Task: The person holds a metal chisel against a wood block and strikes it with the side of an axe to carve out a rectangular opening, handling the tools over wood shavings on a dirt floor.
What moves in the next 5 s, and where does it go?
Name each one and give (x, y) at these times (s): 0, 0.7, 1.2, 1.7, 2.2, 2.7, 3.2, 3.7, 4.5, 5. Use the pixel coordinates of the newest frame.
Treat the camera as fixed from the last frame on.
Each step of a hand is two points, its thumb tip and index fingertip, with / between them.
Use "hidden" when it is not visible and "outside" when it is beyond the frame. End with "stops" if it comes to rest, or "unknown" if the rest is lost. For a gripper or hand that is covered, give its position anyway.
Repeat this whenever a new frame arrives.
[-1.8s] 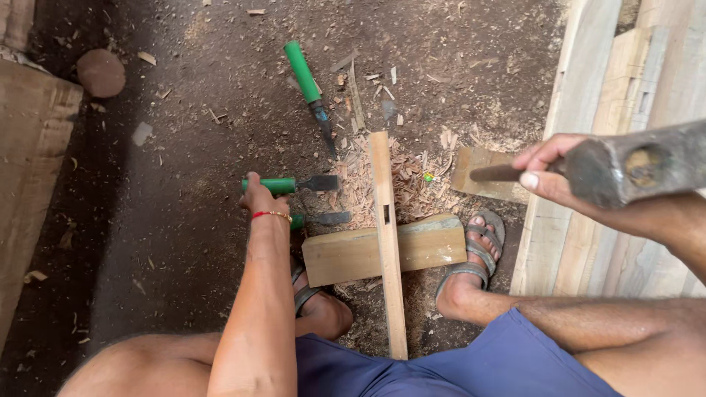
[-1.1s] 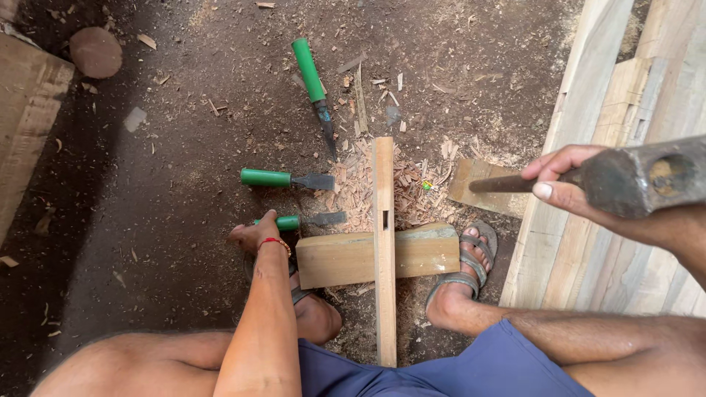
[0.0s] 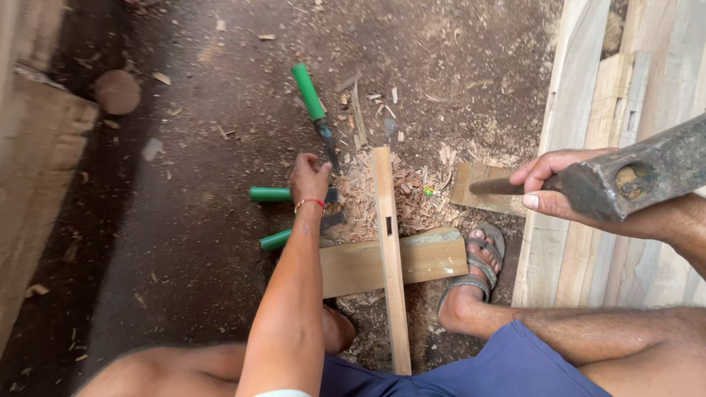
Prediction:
metal axe with dark wooden handle: (601, 185) (618, 159) outside outside outside outside (704, 272) (538, 324) (565, 294) (578, 339)
long narrow chisel with green handle: (316, 110) (330, 94) (391, 161) (402, 252) (380, 232) (380, 237) (391, 236) (412, 255) (410, 223) (414, 226)
left hand: (327, 165)/(311, 159) (349, 156)/(349, 143) (429, 197)/(420, 170) (411, 270)/(422, 250) (405, 250)/(405, 236) (399, 256)/(401, 246) (405, 257)/(414, 244) (444, 275)/(439, 248) (433, 249)/(441, 226) (432, 252)/(449, 218)
right hand: (528, 204)/(532, 200) (543, 191)/(538, 182) (572, 189)/(604, 148) (669, 271)/(700, 263) (673, 264)/(699, 256) (602, 261)/(624, 233) (603, 243)/(590, 235) (456, 301)/(467, 283) (455, 276)/(458, 255) (480, 317)/(500, 306)

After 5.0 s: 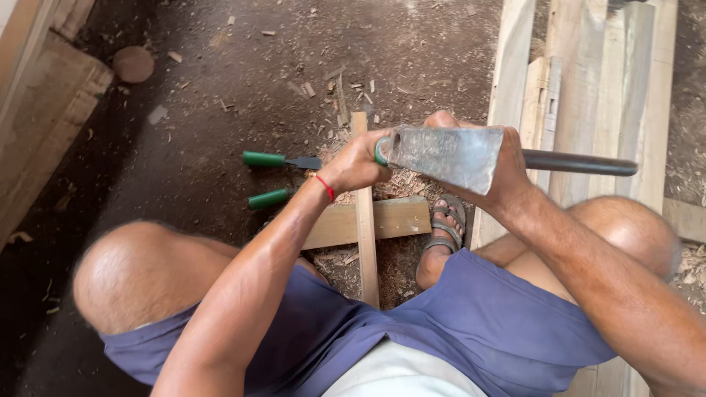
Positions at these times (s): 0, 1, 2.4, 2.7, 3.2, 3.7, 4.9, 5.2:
metal axe with dark wooden handle: (474, 159) (460, 169) (490, 146) (482, 154) (453, 167) (460, 153) (525, 197) (535, 216)
long narrow chisel with green handle: (382, 153) (375, 157) (339, 161) (347, 161) (354, 157) (362, 159) (291, 81) (297, 90)
left hand: (395, 175)/(407, 148) (396, 179)/(396, 157) (361, 172)/(354, 158) (373, 172)/(365, 158) (388, 160)/(378, 148) (394, 162)/(387, 152) (330, 76)/(312, 78) (334, 86)/(318, 87)
right hand: (418, 160)/(429, 143) (407, 158)/(408, 152) (420, 146)/(426, 135) (420, 155)/(422, 142) (394, 161)/(413, 149) (417, 149)/(406, 136) (572, 181)/(589, 193) (575, 216)/(594, 225)

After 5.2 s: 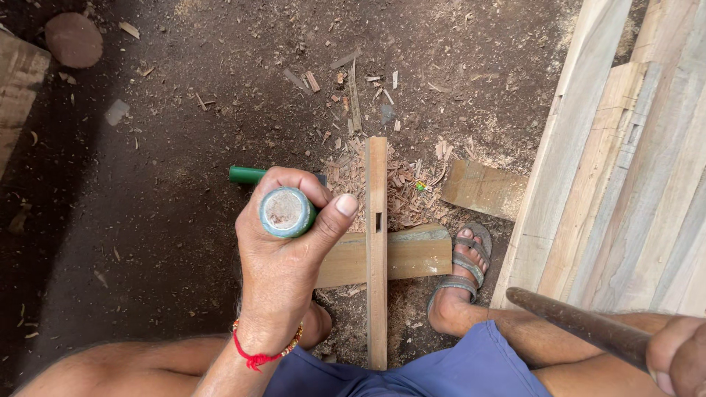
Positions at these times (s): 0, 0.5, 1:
metal axe with dark wooden handle: (607, 334) (608, 309) (630, 386)
long narrow chisel with green handle: (290, 214) (297, 215) (300, 229)
left hand: (352, 203)/(325, 204) (356, 205)/(331, 206) (360, 221)/(334, 219)
right hand: (671, 364)/(694, 381) (626, 369)/(665, 375) (535, 349)/(544, 298)

